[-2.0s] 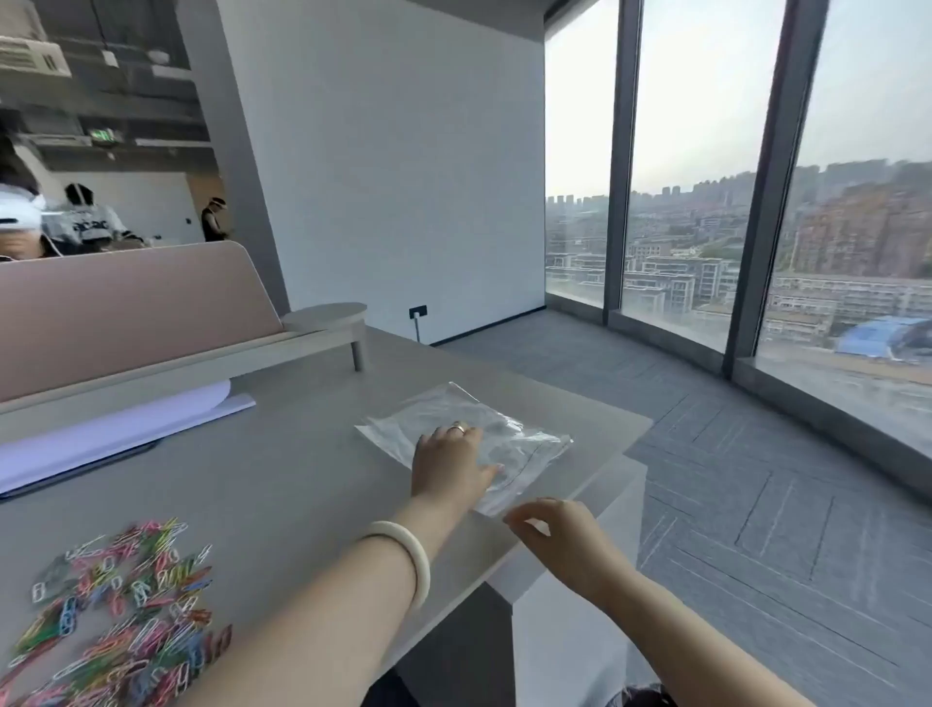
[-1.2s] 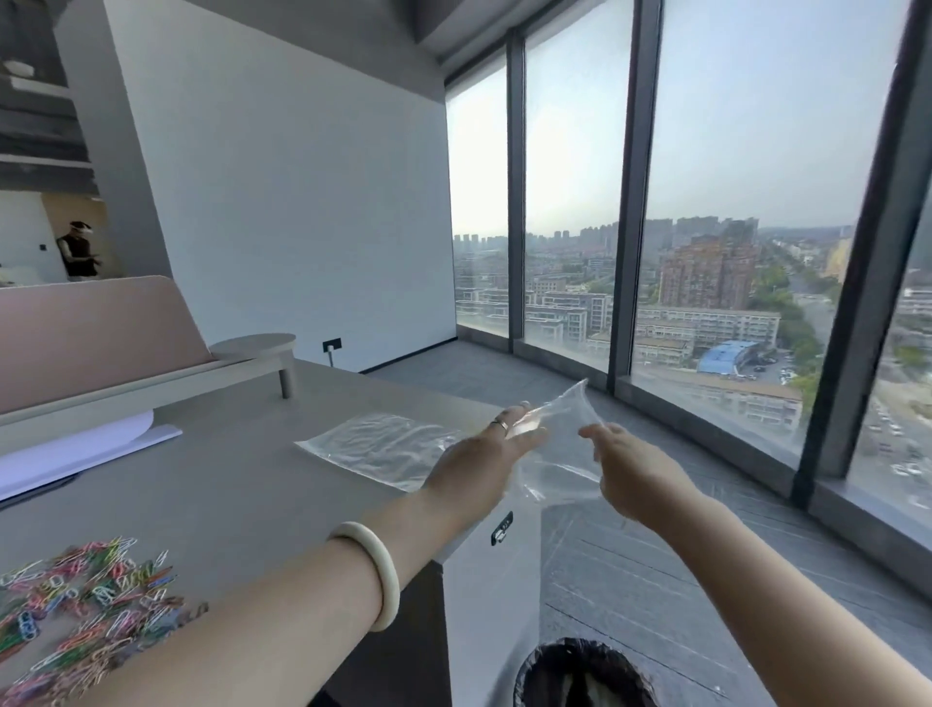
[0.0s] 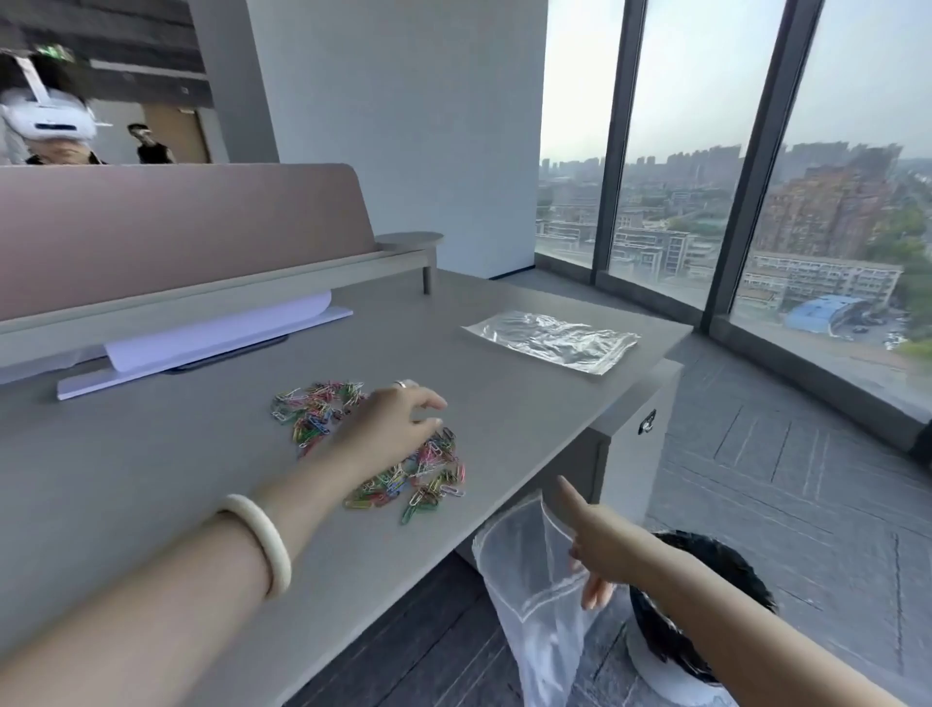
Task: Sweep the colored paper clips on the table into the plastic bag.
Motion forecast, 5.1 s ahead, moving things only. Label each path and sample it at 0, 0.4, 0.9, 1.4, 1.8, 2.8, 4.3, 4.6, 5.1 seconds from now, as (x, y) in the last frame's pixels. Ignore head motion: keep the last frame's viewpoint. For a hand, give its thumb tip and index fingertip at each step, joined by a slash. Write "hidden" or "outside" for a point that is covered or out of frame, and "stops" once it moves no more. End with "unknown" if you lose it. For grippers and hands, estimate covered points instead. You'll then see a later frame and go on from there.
transparent plastic zip bag: (536, 598) (516, 603) (528, 603) (542, 623) (529, 626) (525, 628) (515, 607) (503, 610) (499, 618)
pile of colored paper clips: (382, 455) (373, 446) (362, 438) (360, 438) (358, 440) (358, 449) (355, 437) (342, 434) (349, 447)
left hand: (442, 418)/(447, 405) (449, 431)/(459, 418) (465, 482)/(487, 470) (460, 470)/(471, 439) (473, 480)/(494, 462) (465, 512)/(484, 465) (452, 462)/(472, 435) (469, 488)/(510, 487) (424, 520)/(441, 467)
right hand: (567, 532)/(554, 492) (551, 551)/(546, 551) (582, 524)/(545, 472) (553, 529)/(542, 513) (528, 530)/(520, 506) (531, 523)/(553, 505) (526, 518)/(528, 502) (518, 526)/(514, 513) (513, 537)/(509, 520)

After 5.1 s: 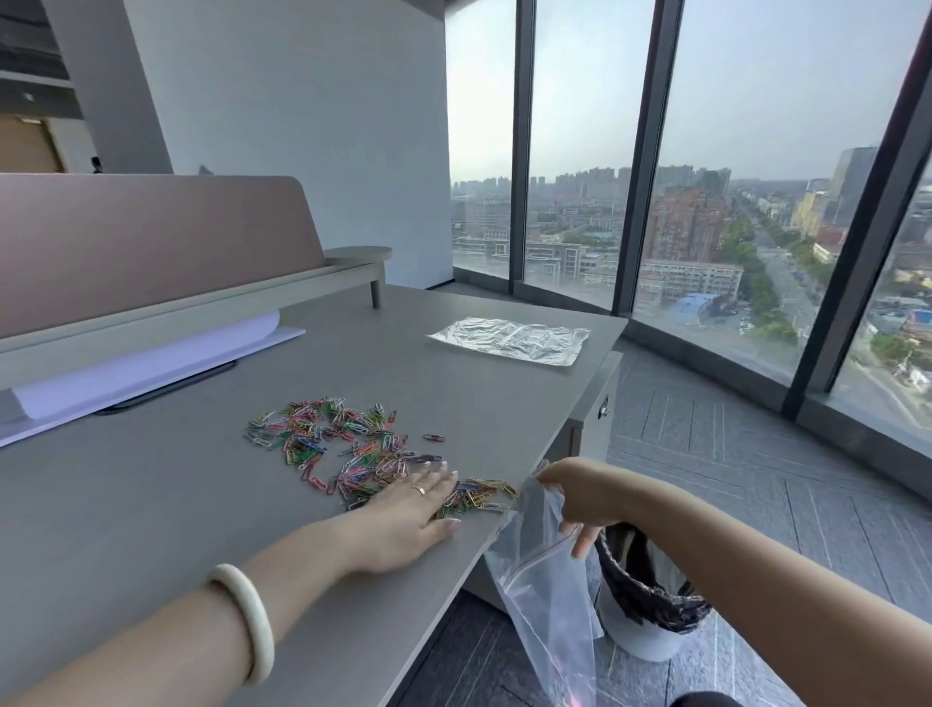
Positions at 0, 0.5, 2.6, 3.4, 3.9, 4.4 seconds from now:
pile of colored paper clips: (364, 459) (361, 451) (348, 450) (341, 449) (356, 445) (385, 458)
left hand: (459, 517)/(459, 465) (491, 470)/(504, 436) (508, 500)/(522, 462) (488, 496)/(492, 459) (437, 447)/(428, 424) (452, 425)/(446, 409)
right hand: (549, 516)/(534, 503) (554, 511)/(538, 492) (543, 502)/(539, 487) (556, 493)/(545, 482) (552, 514)/(540, 493) (563, 515)/(548, 506)

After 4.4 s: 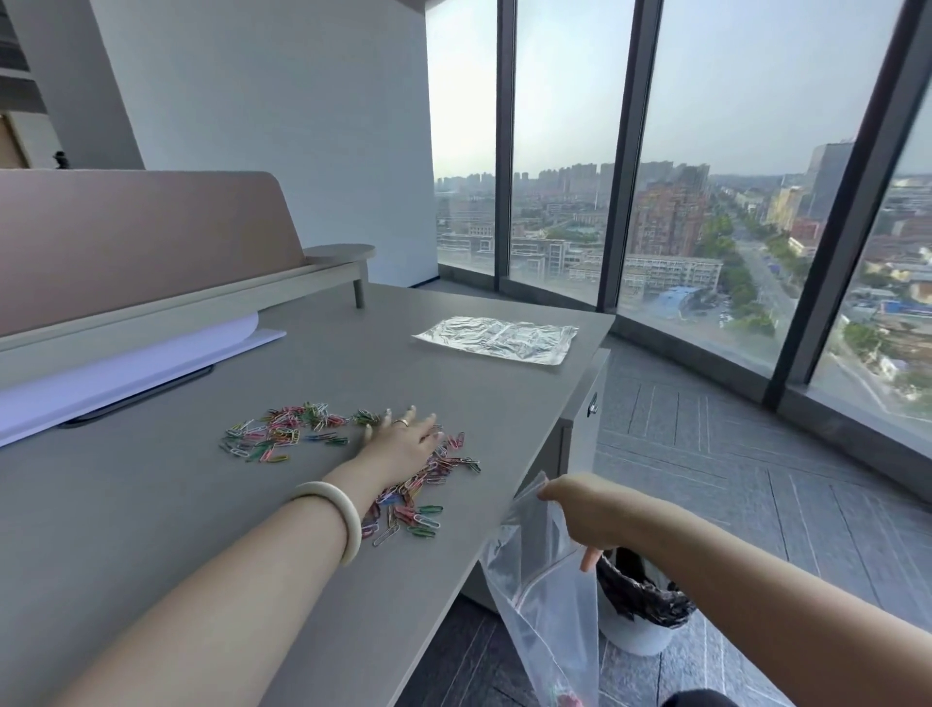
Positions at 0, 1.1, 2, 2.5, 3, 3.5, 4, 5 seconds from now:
transparent plastic zip bag: (546, 598) (552, 573) (533, 601) (532, 603) (538, 597) (533, 595) stops
pile of colored paper clips: (371, 466) (363, 468) (373, 476) (381, 480) (387, 477) (388, 474) (382, 479) (381, 476)
left hand: (441, 430)/(434, 412) (460, 448)/(468, 430) (505, 516)/(529, 488) (467, 530)/(470, 477) (505, 512)/(503, 457) (498, 509)/(503, 449) (500, 513)/(509, 468) (472, 501)/(473, 460)
right hand: (556, 521)/(541, 511) (593, 496)/(565, 468) (568, 518)/(521, 491) (568, 516)/(527, 476) (579, 515)/(528, 478) (577, 506)/(523, 470) (551, 496)/(536, 476) (573, 509)/(527, 469)

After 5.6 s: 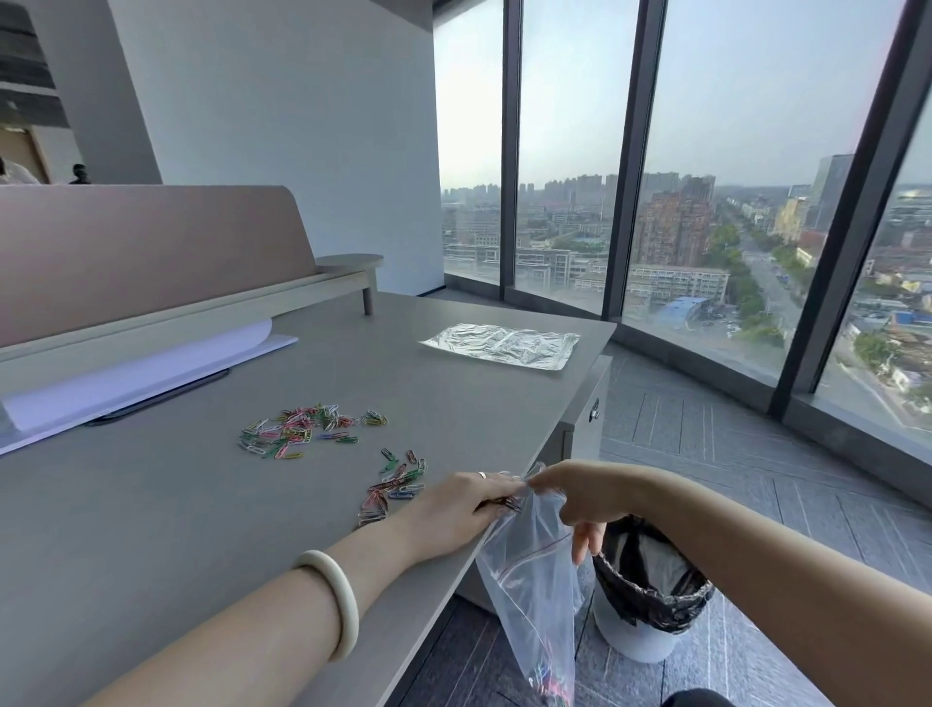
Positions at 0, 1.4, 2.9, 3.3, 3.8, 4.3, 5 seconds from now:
transparent plastic zip bag: (532, 589) (536, 588) (523, 607) (523, 606) (531, 597) stops
pile of colored paper clips: (382, 474) (377, 475) (350, 471) (334, 446) (335, 441) (328, 439) (309, 434)
left hand: (504, 500)/(533, 476) (515, 506)/(533, 470) (397, 486)/(412, 469) (459, 499)/(451, 462) (488, 486)/(505, 460) (466, 492)/(490, 455) (474, 503)/(492, 455)
right hand: (577, 506)/(524, 471) (560, 494)/(533, 467) (565, 522)/(514, 482) (563, 524)/(517, 482) (568, 516)/(517, 477) (571, 523)/(519, 481) (576, 516)/(530, 477)

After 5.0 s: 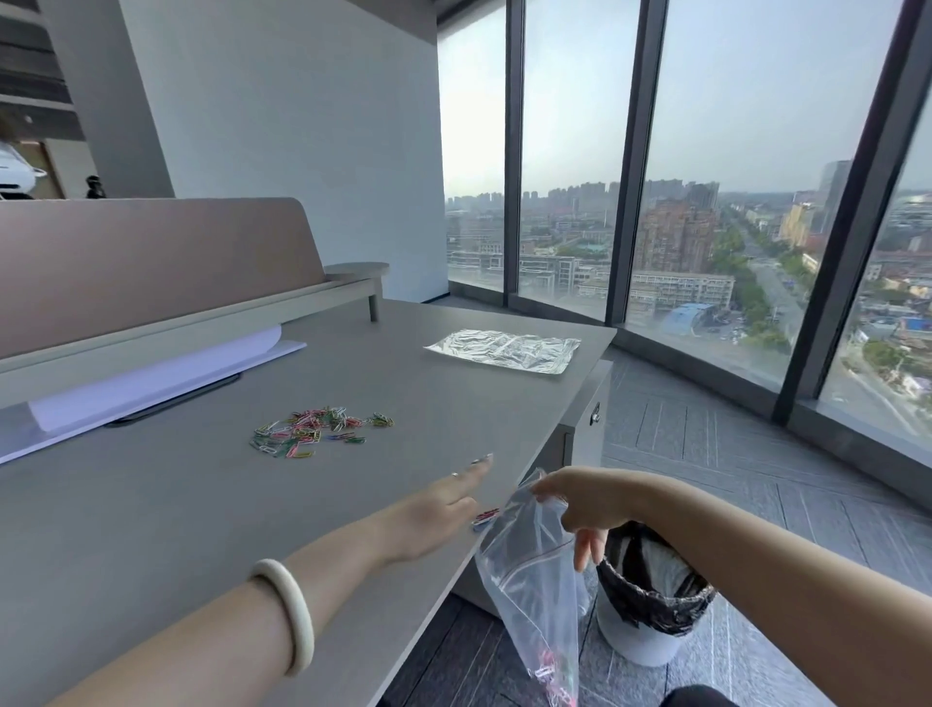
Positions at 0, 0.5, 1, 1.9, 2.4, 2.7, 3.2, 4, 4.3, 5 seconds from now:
transparent plastic zip bag: (532, 592) (535, 600) (535, 568) (539, 564) (532, 580) (531, 581) (524, 594) (523, 596) (520, 593) (530, 591)
pile of colored paper clips: (320, 433) (313, 433) (314, 429) (364, 417) (424, 455) (433, 469) (404, 476) (414, 483) stops
left hand: (476, 498)/(494, 454) (505, 538)/(515, 501) (282, 429)/(242, 419) (386, 410)/(381, 399) (434, 465)/(446, 443) (455, 448)/(457, 439) (488, 512)/(511, 490) (481, 548)/(471, 489) (484, 509)/(480, 460) (470, 519)/(474, 473)
right hand: (573, 513)/(530, 476) (562, 512)/(525, 486) (580, 512)/(532, 473) (580, 519)/(537, 481) (569, 518)/(535, 487) (575, 525)/(529, 486) (563, 521)/(524, 479) (552, 516)/(524, 488) (551, 512)/(517, 487) (563, 513)/(527, 477)

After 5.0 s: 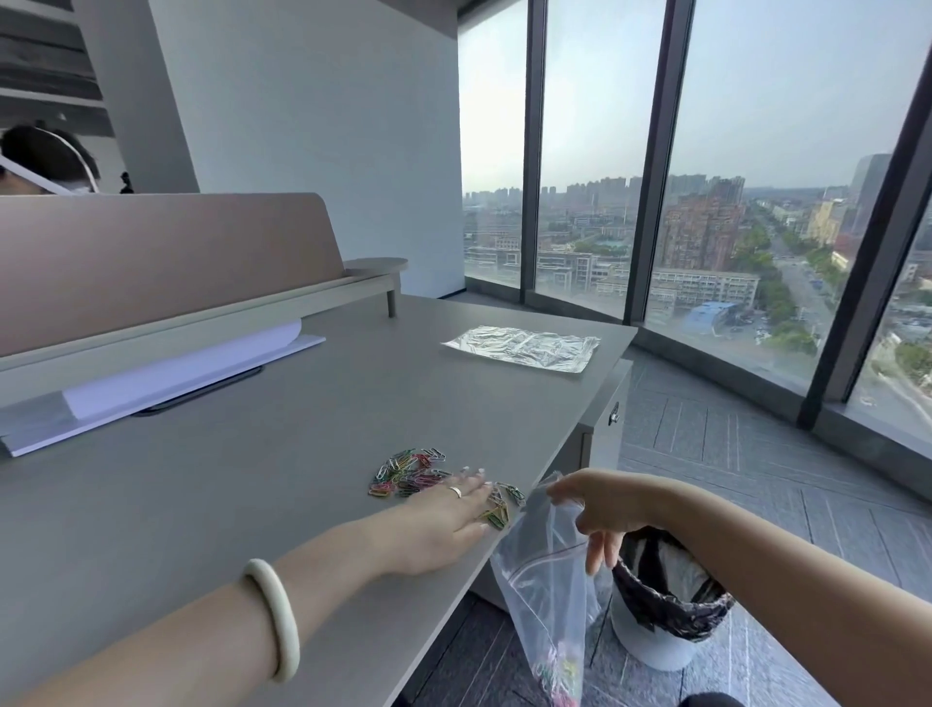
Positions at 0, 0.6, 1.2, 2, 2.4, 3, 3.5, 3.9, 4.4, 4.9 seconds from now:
pile of colored paper clips: (430, 480) (408, 477) (412, 469) (477, 522) (493, 526) (484, 521) (496, 518) (508, 508) (508, 517) (490, 522)
left hand: (487, 517)/(492, 472) (539, 515)/(545, 465) (451, 478)/(410, 433) (484, 480)/(497, 461) (493, 506)/(515, 483) (467, 537)/(472, 480) (485, 535)/(491, 486) (501, 508)/(503, 463) (504, 511)/(531, 473) (486, 555)/(474, 494)
right hand: (581, 514)/(545, 477) (567, 501)/(546, 488) (576, 520)/(542, 482) (580, 531)/(536, 489) (582, 535)/(537, 490) (556, 506)/(535, 484) (550, 495)/(547, 492) (560, 510)/(539, 487) (561, 507)/(539, 479) (551, 505)/(539, 497)

